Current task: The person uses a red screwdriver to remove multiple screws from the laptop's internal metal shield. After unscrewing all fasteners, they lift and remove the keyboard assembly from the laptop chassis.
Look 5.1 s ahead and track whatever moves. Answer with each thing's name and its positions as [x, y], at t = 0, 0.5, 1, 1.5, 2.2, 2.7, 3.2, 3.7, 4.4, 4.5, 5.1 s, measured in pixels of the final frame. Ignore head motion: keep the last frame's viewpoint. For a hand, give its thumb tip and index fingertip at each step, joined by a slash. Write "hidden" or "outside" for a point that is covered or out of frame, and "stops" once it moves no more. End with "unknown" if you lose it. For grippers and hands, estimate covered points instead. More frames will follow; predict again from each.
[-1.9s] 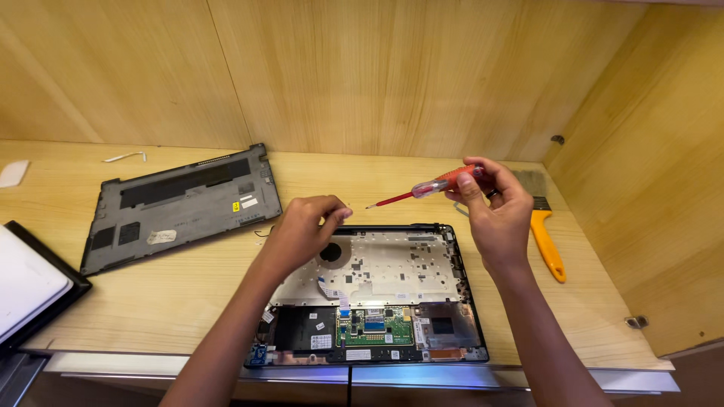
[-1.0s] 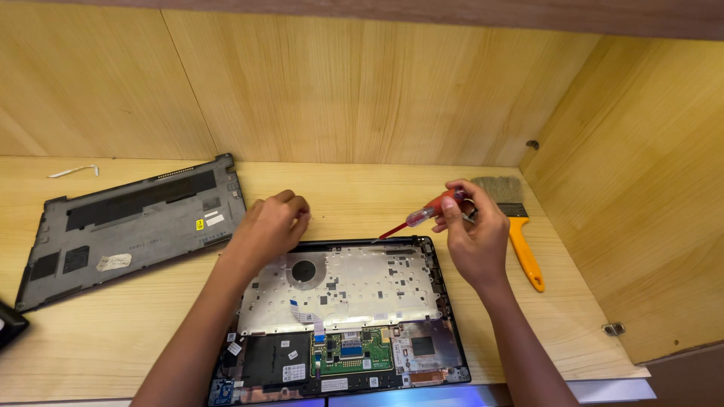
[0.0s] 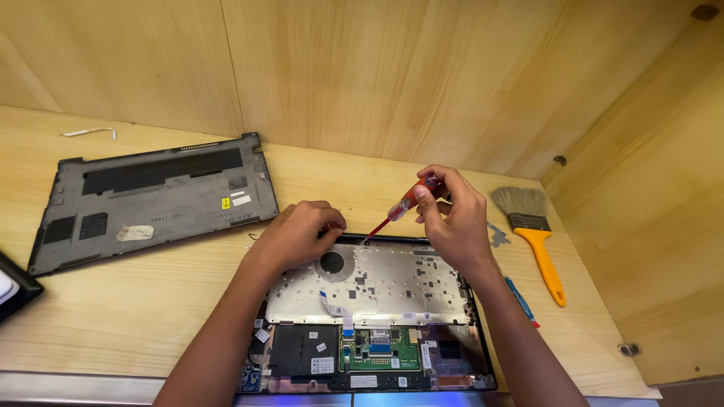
red screwdriver: [403, 207] [397, 206] [393, 204] [389, 204] [369, 203] [368, 201] [376, 202] [377, 200] [382, 200] [392, 198] [433, 189]
left hand: [336, 235]/[338, 231] [353, 245]/[358, 236] [353, 245]/[363, 238] [352, 245]/[362, 237] [382, 216]/[374, 201] [386, 212]/[366, 198] [387, 221]/[381, 200] [380, 215]/[373, 204] [383, 223]/[381, 198] [361, 226]/[367, 200] [333, 206]/[328, 214]
right hand: [422, 188]/[421, 176] [414, 183]/[413, 172] [406, 182]/[405, 170] [403, 181]/[399, 170] [368, 177]/[382, 173] [359, 190]/[377, 179] [373, 190]/[380, 169] [366, 192]/[375, 180] [380, 183]/[387, 171] [394, 178]/[404, 165] [456, 171]/[462, 166]

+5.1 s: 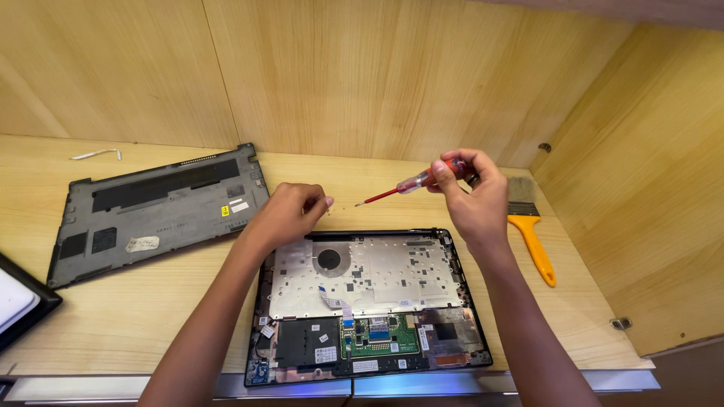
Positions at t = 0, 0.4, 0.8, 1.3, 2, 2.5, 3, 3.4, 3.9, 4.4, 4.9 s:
red screwdriver: [416, 182] [434, 209] [406, 210] [354, 211] [331, 212] [329, 213] [331, 213] [329, 212] [317, 210] [301, 211] [298, 201]
left hand: [326, 206]/[322, 214] [315, 210]/[313, 207] [293, 260]/[296, 246] [294, 268]/[299, 249] [293, 274]/[292, 267] [293, 274]/[293, 264] [295, 274]/[294, 263] [294, 272]/[294, 260] [293, 274]/[292, 263] [311, 217]/[319, 209] [311, 212]/[316, 204]
right hand: [436, 164]/[442, 158] [457, 192]/[460, 188] [433, 235]/[417, 219] [362, 222]/[361, 214] [333, 219]/[340, 209] [330, 221]/[340, 213] [333, 219]/[342, 213] [331, 219]/[340, 213] [326, 205]/[332, 196] [304, 222]/[295, 200] [290, 200]/[280, 182]

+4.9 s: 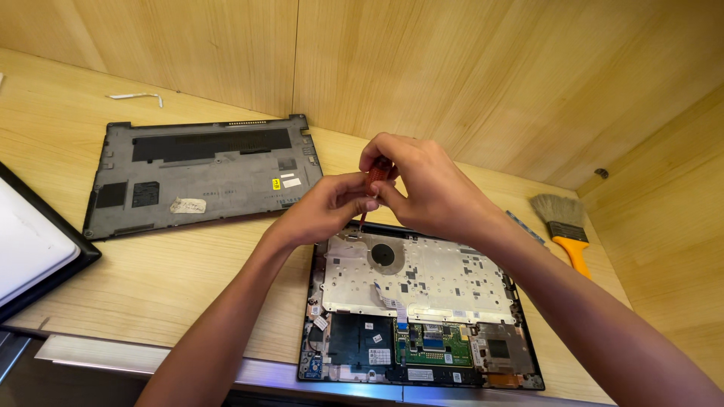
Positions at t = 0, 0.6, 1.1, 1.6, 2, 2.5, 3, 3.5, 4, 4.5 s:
red screwdriver: [372, 192] [388, 186] [390, 193] [387, 191] [388, 190] [381, 197] [371, 199] [376, 198] stops
left hand: [378, 204]/[383, 197] [407, 215]/[380, 197] [400, 211]/[398, 192] [397, 207]/[403, 191] [402, 212]/[389, 194] [385, 208]/[393, 196] [384, 214]/[356, 196] [392, 207]/[382, 192] [391, 217]/[392, 205] [388, 205]/[394, 196]
right hand: [372, 190]/[367, 170] [382, 169]/[416, 175] [406, 194]/[395, 181] [397, 186]/[401, 185] [384, 175]/[418, 184] [397, 194]/[387, 194] [364, 174]/[379, 183] [376, 177]/[403, 168] [377, 171]/[403, 181] [386, 181]/[397, 183]

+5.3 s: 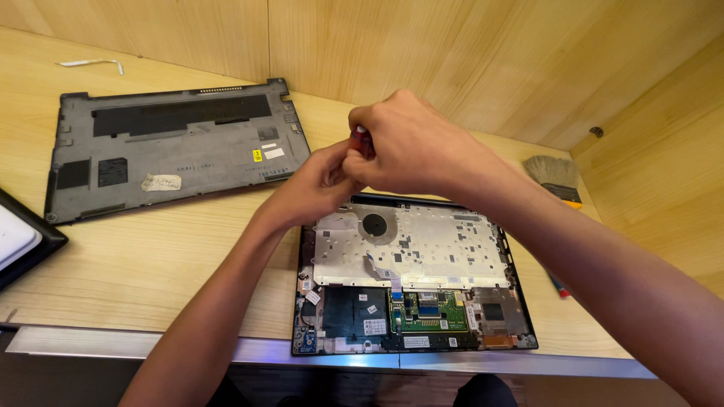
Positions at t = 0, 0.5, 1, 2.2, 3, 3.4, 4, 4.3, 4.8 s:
red screwdriver: [356, 162] [361, 161] [362, 166] [364, 165] [371, 168] [372, 166] [360, 167] [363, 169] [375, 170]
left hand: [367, 180]/[375, 167] [374, 183]/[352, 162] [375, 190]/[367, 170] [365, 159]/[380, 159] [372, 179]/[389, 159] [383, 189]/[355, 168] [373, 181]/[369, 169] [384, 192]/[366, 170] [378, 189]/[377, 166]
right hand: [347, 158]/[367, 156] [353, 133]/[387, 128] [354, 132]/[392, 137] [373, 144]/[379, 138] [379, 155]/[379, 149] [362, 163]/[393, 157] [368, 165]/[357, 144] [358, 157]/[377, 155] [382, 172]/[361, 139]

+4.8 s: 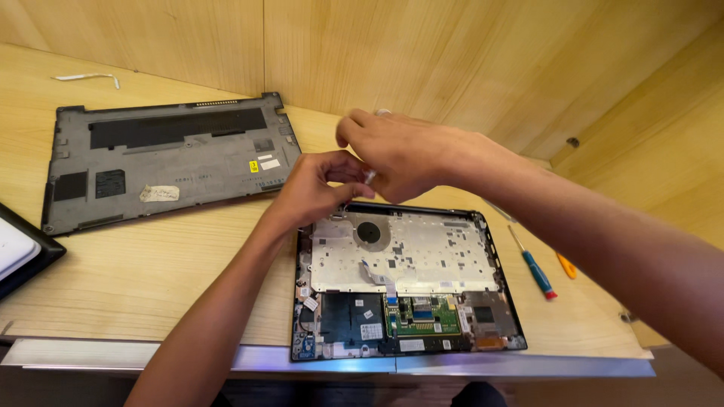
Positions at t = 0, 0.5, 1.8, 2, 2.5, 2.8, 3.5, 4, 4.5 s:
red screwdriver: [369, 176] [354, 190] [351, 185] [354, 185] [354, 182] [356, 179] [352, 191] [390, 162] [411, 208]
left hand: [372, 195]/[370, 173] [351, 211]/[349, 204] [341, 211]/[351, 208] [344, 208]/[349, 207] [342, 205]/[343, 206] [340, 209]/[342, 206] [342, 210]/[338, 201] [332, 220]/[339, 202] [329, 211]/[335, 214]
right hand: [376, 178]/[356, 147] [359, 192]/[359, 186] [331, 191]/[365, 165] [356, 172]/[374, 168] [365, 172]/[342, 163] [350, 164]/[378, 160] [353, 181]/[337, 173] [394, 168]/[410, 152] [431, 216]/[430, 203]

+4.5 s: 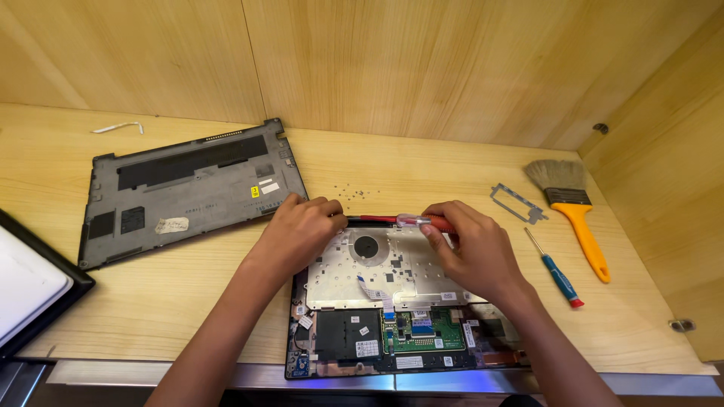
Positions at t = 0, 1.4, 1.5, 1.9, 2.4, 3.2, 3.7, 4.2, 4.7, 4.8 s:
red screwdriver: [406, 220] [377, 198] [375, 198] [369, 197] [350, 198] [344, 207] [340, 208] [351, 214] [355, 212] [360, 215]
left hand: [330, 228]/[337, 230] [347, 250]/[341, 225] stops
right hand: [427, 228]/[425, 214] [381, 201]/[385, 191] [379, 200]/[383, 189] [374, 199]/[378, 190] [352, 197]/[361, 192] [342, 203]/[363, 200] [340, 204]/[357, 197] [356, 209]/[375, 213] [367, 210]/[380, 214] [371, 210]/[382, 215]

